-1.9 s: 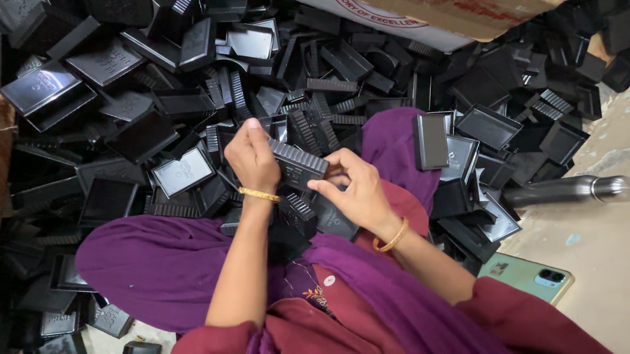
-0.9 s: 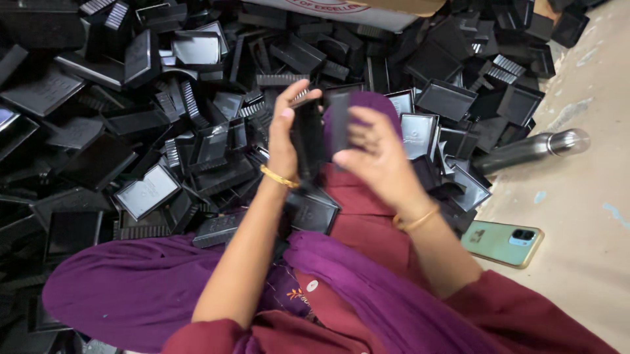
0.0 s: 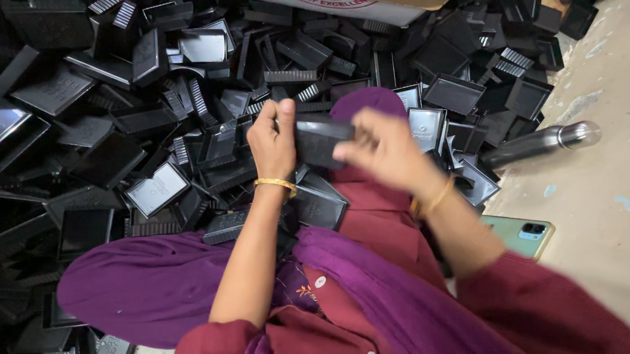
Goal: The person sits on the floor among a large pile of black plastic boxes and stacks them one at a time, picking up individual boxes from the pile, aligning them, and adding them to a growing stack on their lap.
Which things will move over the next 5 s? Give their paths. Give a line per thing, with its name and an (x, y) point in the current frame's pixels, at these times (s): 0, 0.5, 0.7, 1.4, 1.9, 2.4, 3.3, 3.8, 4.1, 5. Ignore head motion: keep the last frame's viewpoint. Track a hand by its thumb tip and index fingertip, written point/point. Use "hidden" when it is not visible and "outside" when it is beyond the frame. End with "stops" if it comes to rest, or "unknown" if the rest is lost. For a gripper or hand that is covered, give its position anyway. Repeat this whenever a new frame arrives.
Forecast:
black ribbed box base: hidden (315, 112) (313, 108) (281, 132) (321, 153) (315, 144) (316, 57) hidden hidden hidden
black plastic box lid: (425, 128) (421, 124) (425, 110) (405, 106) (388, 119) (335, 135) (311, 64) hidden hidden hidden
black ribbed box base: hidden hidden hidden hidden hidden hidden (271, 184) (243, 183) (223, 163) (273, 192)
black plastic box lid: (320, 205) (320, 205) (320, 205) (320, 205) (320, 205) (320, 205) (320, 205) (303, 197) (310, 161) (312, 168)
left hand: (292, 102)/(283, 119) (319, 126)/(317, 103) (307, 118)/(300, 90) (242, 108)/(278, 93) (294, 113)/(330, 107) (286, 113)/(317, 96) (277, 170)/(259, 158) (221, 177)/(214, 149) (166, 145)/(206, 119) (237, 148)/(251, 157)
right hand: (339, 142)/(352, 131) (405, 138)/(435, 116) (406, 132)/(445, 100) (400, 133)/(412, 100) (394, 129)/(408, 116) (327, 166)/(350, 125) (336, 88)/(351, 79) (317, 217)/(309, 171) (310, 197)/(304, 153) (281, 200)/(278, 175)

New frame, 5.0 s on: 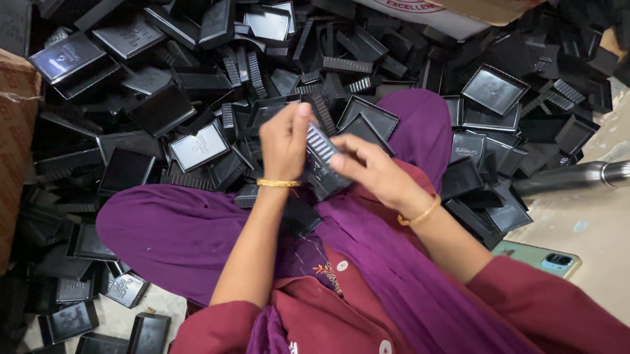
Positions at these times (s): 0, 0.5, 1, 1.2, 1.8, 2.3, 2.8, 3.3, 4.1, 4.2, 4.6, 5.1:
black plastic box lid: (366, 134) (366, 134) (372, 113) (343, 118) (315, 151) hidden hidden hidden hidden hidden hidden hidden
black ribbed box base: hidden (303, 152) (276, 132) (280, 142) (308, 156) hidden hidden hidden hidden hidden hidden hidden
black ribbed box base: (298, 216) (298, 216) (298, 216) (298, 216) (298, 216) (300, 212) (288, 152) (286, 132) (309, 141) (303, 140) hidden hidden
black plastic box lid: hidden hidden hidden hidden hidden hidden (382, 56) (292, 126) (315, 135) (307, 134) hidden hidden
black ribbed box base: hidden hidden hidden hidden hidden hidden hidden hidden hidden hidden (290, 119) (296, 100)
left hand: (299, 104)/(306, 120) (310, 156)/(296, 133) (251, 128)/(251, 103) (241, 113)/(265, 96) (273, 105)/(288, 121) (319, 198)/(319, 173) (282, 144)/(287, 121) (280, 104)/(282, 90) (273, 92)/(289, 106) (260, 93)/(275, 111) (299, 127)/(288, 104) (283, 108)/(274, 75)
right hand: (326, 166)/(325, 143) (444, 21)/(429, 30) (381, 128)/(382, 115) (343, 136)/(349, 107) (314, 170)/(319, 151) outside/(421, 4) (390, 64)/(391, 50) (317, 165)/(305, 125) (326, 160)/(321, 135) (323, 165)/(328, 139) outside (415, 73)/(436, 60)

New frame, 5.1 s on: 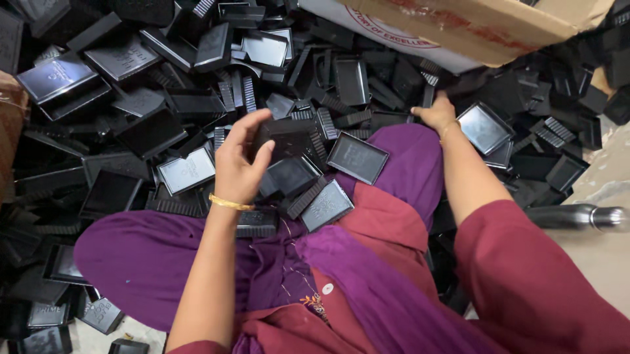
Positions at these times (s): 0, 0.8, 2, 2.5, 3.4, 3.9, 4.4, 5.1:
black ribbed box base: (285, 138) (302, 167) hidden hidden hidden hidden hidden hidden
black plastic box lid: (429, 95) (315, 148) hidden hidden hidden hidden hidden hidden
black ribbed box base: hidden hidden (269, 138) (185, 134) (244, 144) (255, 166) (314, 15) hidden
black plastic box lid: hidden hidden hidden (264, 104) (253, 140) (260, 163) (314, 15) hidden
left hand: (272, 144)/(264, 112) (293, 137)/(303, 119) (280, 159)/(273, 133) (183, 153)/(150, 122) (212, 123)/(238, 109) (222, 130)/(240, 137) (218, 118)/(221, 120) (163, 141)/(151, 114)
right hand: (409, 105)/(430, 93) (320, 176)/(327, 133) (354, 30)/(343, 30) (288, 129)/(269, 102) (246, 165)/(272, 151) (254, 177)/(265, 175) (312, 41)/(296, 50) (270, 101)/(258, 83)

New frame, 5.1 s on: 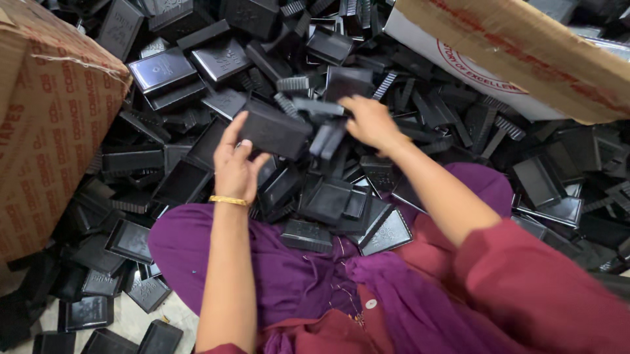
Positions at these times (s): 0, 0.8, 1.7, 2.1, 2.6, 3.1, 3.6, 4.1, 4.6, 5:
black ribbed box base: (274, 130) (337, 179) (346, 200) (323, 204) hidden hidden hidden hidden hidden hidden
black plastic box lid: (320, 108) (370, 159) (355, 196) (331, 197) hidden hidden hidden hidden hidden hidden
black ribbed box base: hidden hidden hidden hidden (279, 181) (323, 174) (310, 184) (317, 197) hidden hidden
black plastic box lid: hidden hidden hidden hidden hidden (333, 134) (326, 182) (323, 189) hidden hidden
left hand: (250, 141)/(244, 114) (314, 137)/(346, 136) (301, 153)/(341, 163) (270, 165)/(302, 181) (306, 192)/(287, 162) (302, 167)/(305, 143) (291, 160)/(306, 133) (300, 149)/(290, 163) (288, 229)/(287, 218) (260, 191)/(254, 168)
right hand: (349, 118)/(341, 99) (352, 183)/(379, 146) (357, 217)/(350, 182) (340, 228)/(354, 209) (347, 134)/(337, 117) (346, 152)/(348, 141) (319, 194)/(335, 153) (326, 213)/(335, 198) (330, 135)/(327, 138) (321, 151)/(315, 140)

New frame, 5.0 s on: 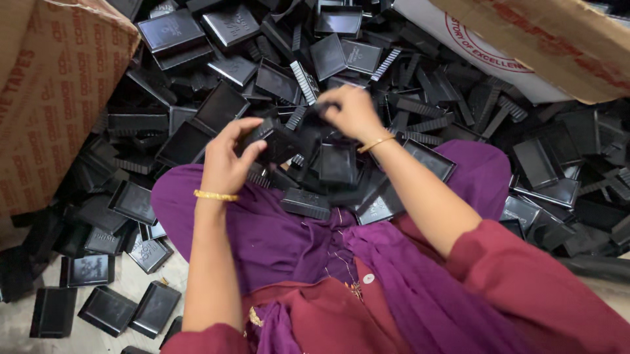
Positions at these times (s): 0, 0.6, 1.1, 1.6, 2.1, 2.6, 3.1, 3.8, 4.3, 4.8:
black ribbed box base: (274, 141) (285, 153) (307, 147) (314, 152) (311, 150) (312, 165) hidden hidden hidden hidden
black plastic box lid: (315, 123) (310, 137) (319, 142) (322, 149) (324, 145) (317, 156) hidden hidden hidden hidden
black ribbed box base: hidden (252, 146) (252, 146) (252, 146) (252, 146) (252, 146) (266, 141) (323, 141) (332, 136) (339, 155)
black plastic box lid: (428, 160) (428, 160) (428, 160) (428, 160) (428, 160) (428, 160) (428, 160) (332, 137) (336, 134) (337, 147)
left hand: (264, 147)/(260, 123) (271, 120)/(292, 102) (296, 120)/(301, 93) (298, 130)/(306, 113) (293, 122)/(309, 100) (279, 120)/(291, 134) (264, 151)/(269, 140) (287, 102)/(313, 88) (298, 110)/(319, 93) (313, 113)/(305, 129)
right hand: (324, 118)/(319, 107) (317, 165)/(324, 126) (315, 163)/(324, 131) (324, 162)/(326, 139) (326, 165)/(339, 125) (325, 187)/(337, 167) (450, 118)/(451, 94) (332, 169)/(351, 134) (332, 166)/(340, 131) (344, 160)/(353, 151)

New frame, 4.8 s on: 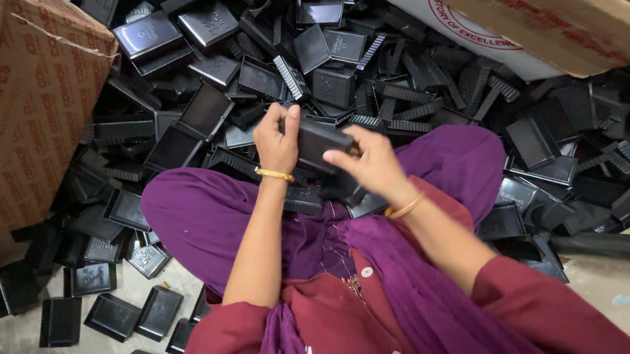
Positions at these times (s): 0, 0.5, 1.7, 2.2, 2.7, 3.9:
black ribbed box base: (241, 135) (240, 125) (291, 124) (296, 145) outside hidden
black plastic box lid: hidden hidden (307, 108) (301, 139) outside hidden
black plastic box lid: hidden (326, 153) (326, 153) (326, 153) (326, 153) (326, 112)
left hand: (296, 107)/(290, 123) (259, 118)/(272, 109) (258, 96)/(284, 88) (251, 106)/(273, 123) (291, 118)/(273, 100) (287, 85)/(315, 74)
right hand: (331, 152)/(340, 142) (446, 27)/(424, 30) (309, 142)/(314, 108) (319, 163)/(312, 146) (480, 5)/outside (326, 120)/(333, 86)

